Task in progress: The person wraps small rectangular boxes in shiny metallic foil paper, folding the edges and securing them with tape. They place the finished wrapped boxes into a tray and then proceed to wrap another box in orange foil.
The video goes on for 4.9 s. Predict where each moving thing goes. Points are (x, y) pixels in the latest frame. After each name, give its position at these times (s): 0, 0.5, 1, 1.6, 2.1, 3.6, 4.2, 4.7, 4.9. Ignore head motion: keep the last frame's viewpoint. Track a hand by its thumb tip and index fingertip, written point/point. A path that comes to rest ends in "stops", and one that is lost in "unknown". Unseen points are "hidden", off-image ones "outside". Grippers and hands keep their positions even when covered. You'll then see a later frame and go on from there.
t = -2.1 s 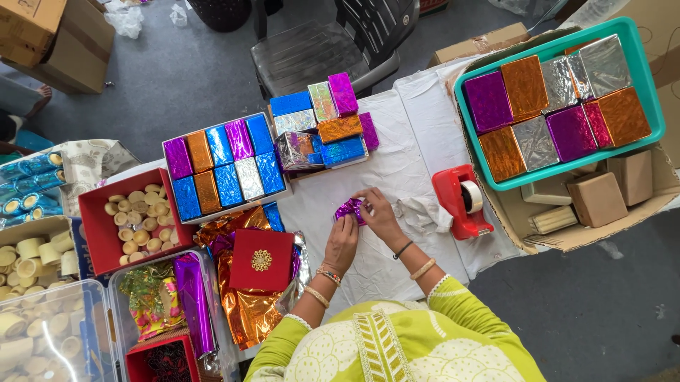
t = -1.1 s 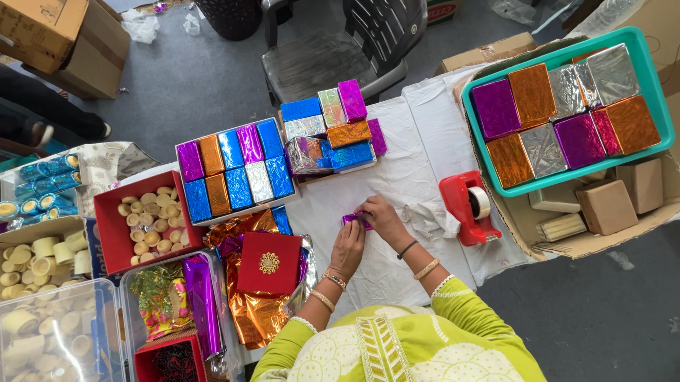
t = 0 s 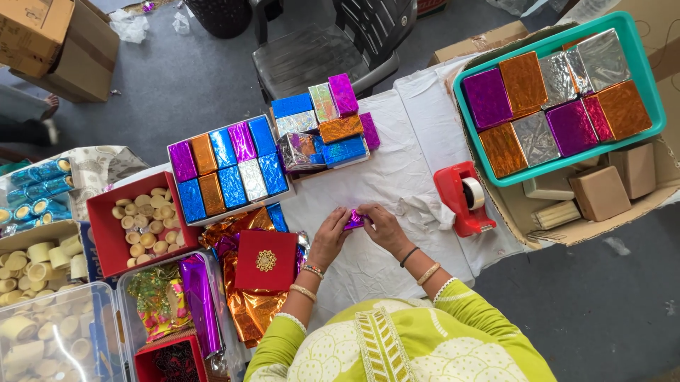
right hand: (366, 217)/(361, 208) (368, 222)/(362, 215) (371, 218)/(368, 209) (369, 228)/(359, 224) (371, 231)/(361, 214) (489, 222)/(493, 223) (493, 230)/(500, 224) (488, 232)/(490, 230) (487, 234)/(489, 233)

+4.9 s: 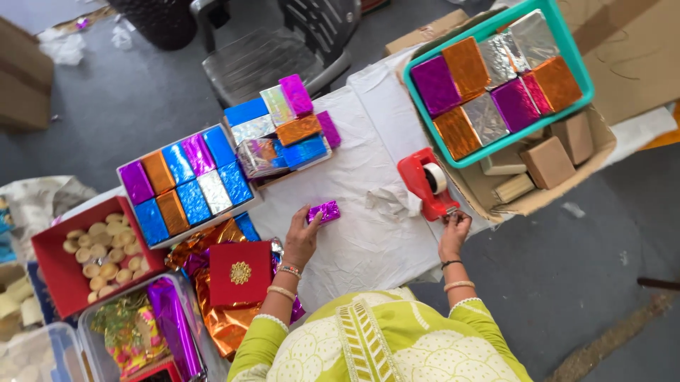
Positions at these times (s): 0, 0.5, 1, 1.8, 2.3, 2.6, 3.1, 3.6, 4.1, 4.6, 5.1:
purple foil-wrapped box: (323, 212) (319, 215) (311, 219) (313, 217) (316, 215) (317, 213) (328, 224) (337, 245) (346, 251) (369, 221) (504, 68)
left hand: (317, 226)/(320, 211) (312, 228)/(319, 214) (311, 231)/(318, 214) (313, 229)/(317, 214) (311, 229)/(318, 217) (312, 227)/(318, 213) (337, 246)/(338, 228) (323, 242)/(309, 226) (324, 242)/(328, 233) (326, 228)/(318, 215) (316, 250)/(318, 232)
right hand: (455, 212)/(457, 211) (393, 226)/(394, 223) (319, 216)/(323, 213) (324, 215)/(325, 201) (329, 219)/(333, 200) (328, 218)/(334, 201) (358, 215)/(343, 223) (355, 241)/(348, 240) (359, 246)/(353, 246) (377, 217)/(366, 220) (500, 83)/(503, 84)

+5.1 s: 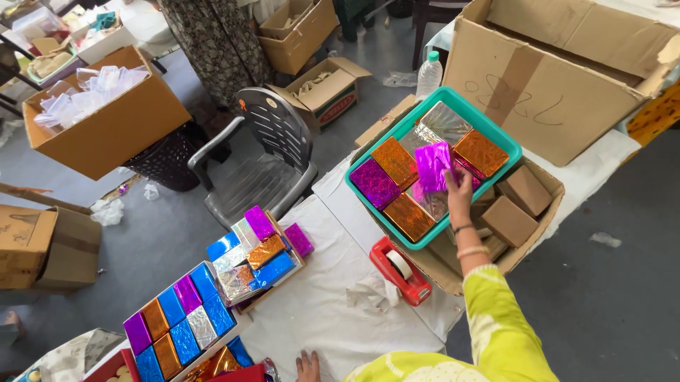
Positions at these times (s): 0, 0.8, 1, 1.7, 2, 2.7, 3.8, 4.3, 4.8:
purple foil-wrapped box: (435, 167) (427, 148) (423, 149) stops
hinged wooden box: (509, 221) (509, 221) (509, 221) (509, 221) (509, 221) (511, 215) (304, 352) (297, 363) (307, 374)
white wiping cloth: (372, 294) (372, 294) (372, 294) (372, 294) (372, 294) (372, 294) (369, 284) (261, 324) (252, 365)
left hand: (315, 361)/(315, 340) (313, 362)/(310, 348) (312, 363)/(308, 351) (311, 368)/(310, 352) (309, 374)/(309, 354) outside/(308, 348) (287, 360)/(301, 341) (271, 361)/(295, 337) (281, 358)/(301, 341)
right hand: (446, 170)/(452, 167) (449, 149)/(449, 148) (445, 150)/(448, 147) (459, 164)/(456, 163) (507, 209)/(519, 206) (490, 231)/(531, 197) (378, 297)/(367, 289) (277, 338)/(275, 334) (270, 371)/(257, 366)

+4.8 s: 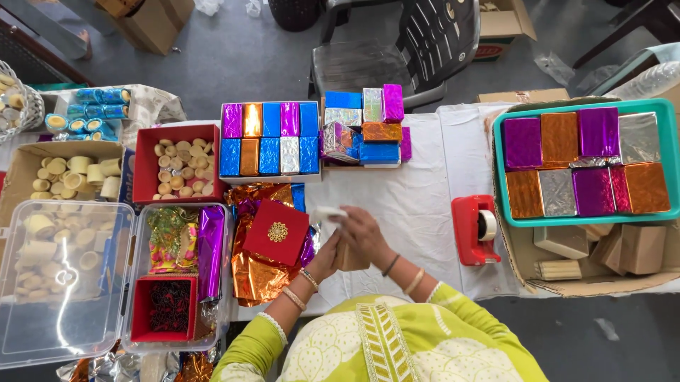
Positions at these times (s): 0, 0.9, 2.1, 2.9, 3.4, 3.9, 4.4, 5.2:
hinged wooden box: (351, 253) (351, 223) (367, 234) (368, 246) (366, 228) (366, 220) stops
white wiping cloth: (327, 215) (374, 245) (377, 220) (370, 226) (424, 219) (418, 236) stops
left hand: (337, 228)/(354, 226) (338, 234)/(323, 210) (353, 220)/(351, 222) (354, 228)/(355, 229) (353, 217)/(354, 213) (351, 210)/(343, 199) (303, 260)/(303, 255) (174, 229)/(162, 217)
right hand: (342, 229)/(334, 218) (377, 221)/(366, 211) (377, 232)/(372, 221) (384, 232)/(377, 226) (431, 237)/(428, 229) (402, 252)/(410, 231) stops

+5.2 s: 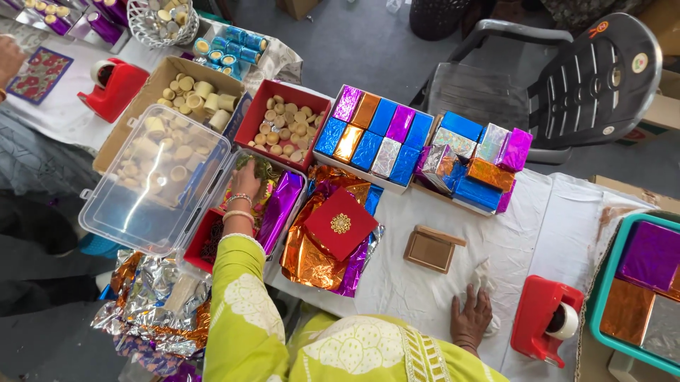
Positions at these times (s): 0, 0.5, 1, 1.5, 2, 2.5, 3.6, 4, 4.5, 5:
green-gold fabric pouch: (256, 170) (252, 167) (243, 171) (377, 238) (414, 278) (414, 292) (430, 290) (432, 288) (435, 281) (419, 259)
thin dark beaded string: hidden hidden hidden hidden hidden hidden (208, 247) (200, 228) (353, 227) (454, 267)
left hand: (259, 179)/(255, 164) (256, 183)/(258, 169) (233, 166)/(234, 160) (350, 225)/(350, 220) (394, 263)/(392, 248) (396, 265)/(389, 262) (205, 246)/(203, 249) (176, 221)/(187, 227) (352, 221)/(356, 218) (458, 266)/(463, 267)
right hand: (455, 297)/(471, 283) (455, 298)/(471, 284) (458, 298)/(473, 284) (436, 291)/(443, 279) (423, 270)/(424, 270) (420, 278)/(424, 282) (447, 279)/(450, 282) (448, 278)/(450, 281) (454, 275)/(458, 273) (474, 263)/(450, 258)

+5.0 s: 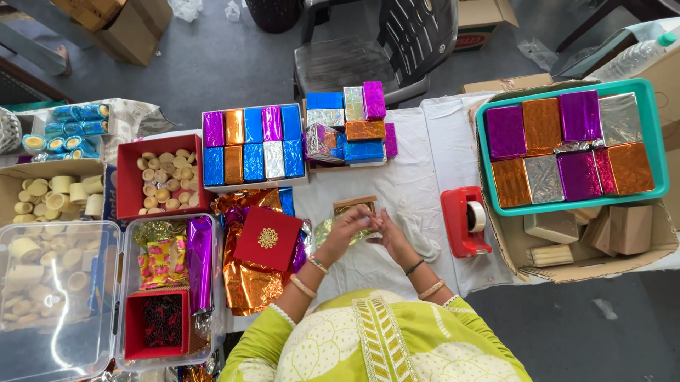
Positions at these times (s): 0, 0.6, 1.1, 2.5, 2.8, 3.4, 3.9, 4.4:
green-gold fabric pouch: (334, 232) (338, 231) (350, 245) (363, 231) (365, 229) (365, 218) stops
left hand: (366, 220)/(371, 218) (362, 222)/(363, 211) (345, 223)/(350, 223) (353, 220)/(358, 208) (356, 222)/(359, 204) (358, 222)/(361, 201) (360, 221)/(362, 200) (351, 218)/(349, 199)
right hand: (386, 210)/(367, 216) (367, 227)/(363, 230) (371, 232)/(367, 225) (401, 213)/(394, 210) (379, 213)/(371, 209) (372, 215)/(368, 210) (386, 205)/(381, 195) (376, 220)/(373, 215)

